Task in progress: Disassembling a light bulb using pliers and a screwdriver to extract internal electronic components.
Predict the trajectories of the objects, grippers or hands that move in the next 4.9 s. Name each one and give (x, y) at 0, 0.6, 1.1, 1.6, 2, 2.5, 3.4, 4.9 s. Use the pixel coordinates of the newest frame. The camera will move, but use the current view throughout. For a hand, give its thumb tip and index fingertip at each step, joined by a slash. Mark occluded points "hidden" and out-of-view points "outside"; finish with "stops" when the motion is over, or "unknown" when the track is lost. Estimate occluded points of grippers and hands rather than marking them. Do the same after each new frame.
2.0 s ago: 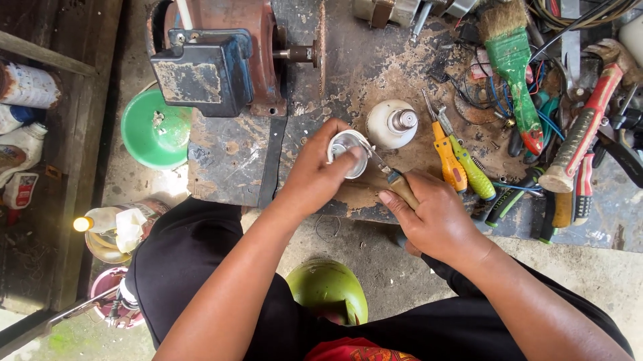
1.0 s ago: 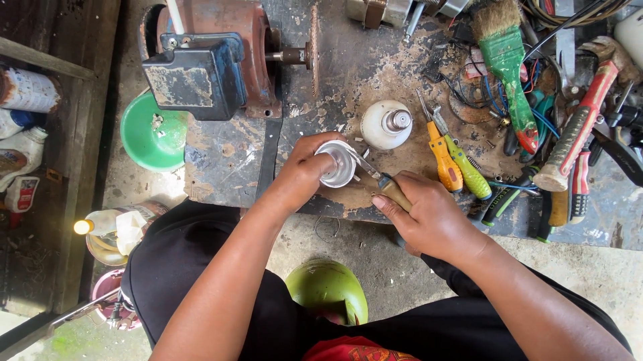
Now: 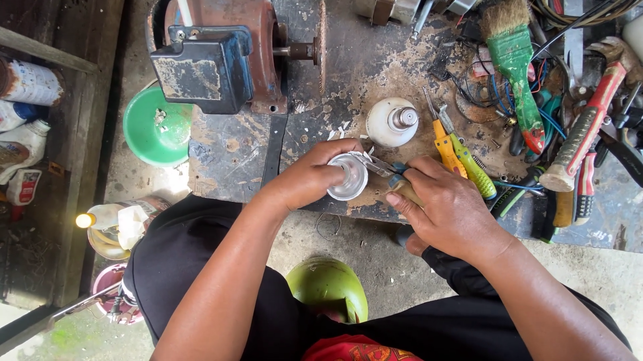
white plastic bulb housing with metal lining: (347, 175) (342, 151) (344, 150) (348, 152) (345, 148) (339, 150) (343, 155) (331, 135)
pliers with tan and blue handles: (395, 175) (400, 170) (399, 173) (391, 175) (390, 172) (385, 176) (397, 156) (399, 148)
left hand: (334, 185)/(368, 162) (340, 135)/(359, 135) (339, 158)/(365, 123) (341, 156)/(365, 126) (344, 161)/(364, 130) (350, 151)/(360, 134) (331, 136)/(340, 132) (324, 144)/(334, 98)
right hand: (390, 197)/(405, 186) (397, 197)/(411, 196) (396, 205)/(410, 216) (394, 191)/(395, 212) (395, 186)/(394, 211) (394, 187)/(393, 216) (407, 174)/(413, 178) (405, 175)/(414, 166)

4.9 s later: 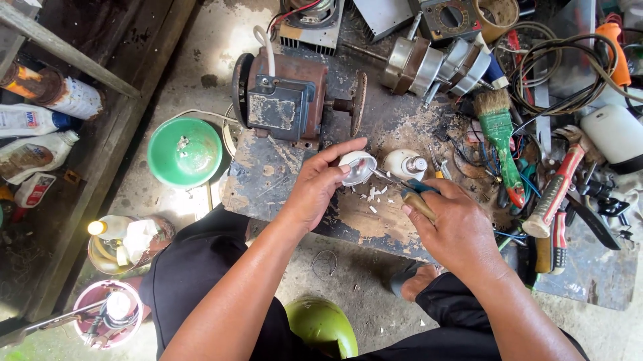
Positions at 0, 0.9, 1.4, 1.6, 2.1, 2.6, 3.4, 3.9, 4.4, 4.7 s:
white plastic bulb housing with metal lining: (357, 167) (358, 180) (360, 179) (366, 180) (350, 179) (360, 176) stops
pliers with tan and blue handles: (405, 188) (404, 187) (402, 188) (401, 190) (381, 208) (387, 204) (385, 203) (385, 203) (408, 188) (406, 192)
left hand: (351, 173)/(362, 140) (346, 197)/(370, 145) (344, 190)/(368, 141) (346, 188)/(380, 149) (361, 168)/(359, 174) (373, 171)/(376, 170) (365, 158)/(365, 167) (367, 154)/(369, 171) (355, 142)/(379, 155) (358, 143)/(375, 159)
right hand: (409, 209)/(415, 204) (438, 212)/(423, 193) (428, 214)/(421, 192) (419, 217)/(418, 197) (372, 220)/(389, 224) (385, 220)/(394, 227) (387, 215)/(397, 212) (394, 222)/(405, 221) (414, 206)/(421, 206) (413, 212)/(420, 206)

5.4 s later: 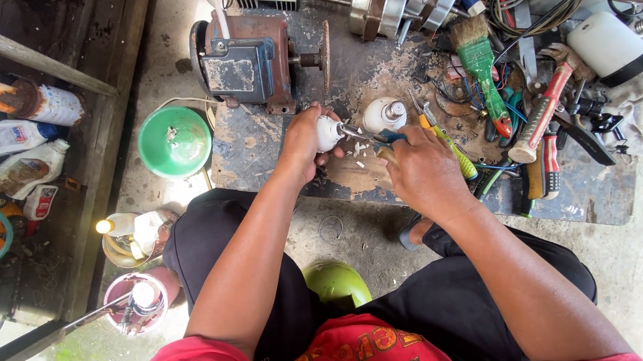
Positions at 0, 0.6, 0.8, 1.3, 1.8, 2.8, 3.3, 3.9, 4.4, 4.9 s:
white plastic bulb housing with metal lining: (328, 133) (332, 125) (331, 127) (328, 129) (334, 129) (339, 140) (340, 136) (339, 138) (339, 126) (338, 124)
pliers with tan and blue handles: (379, 143) (375, 147) (371, 152) (378, 150) (377, 146) (383, 157) (381, 146) (385, 152) (384, 149) (391, 144)
left hand: (314, 104)/(337, 121) (336, 104)/(340, 114) (326, 106)/(337, 117) (320, 101)/(339, 112) (322, 100)/(340, 115) (337, 108)/(351, 124) (335, 110)/(350, 123) (340, 104)/(360, 132) (339, 105)/(353, 113) (327, 99)/(348, 110)
right hand: (390, 161)/(394, 154) (372, 162)/(387, 150) (371, 165)/(377, 168) (376, 162)/(388, 166) (375, 161)/(389, 160) (391, 173)/(398, 168) (383, 162)/(394, 155) (384, 163)/(396, 163) (381, 165)/(394, 152) (386, 159)/(399, 159)

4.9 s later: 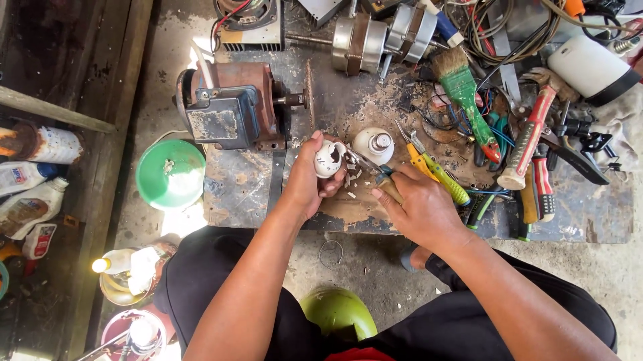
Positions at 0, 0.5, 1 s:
left hand: (315, 136)/(337, 145) (330, 141)/(343, 147) (319, 140)/(340, 162)
right hand: (376, 191)/(390, 189) (366, 193)/(381, 193) (366, 193)/(377, 201)

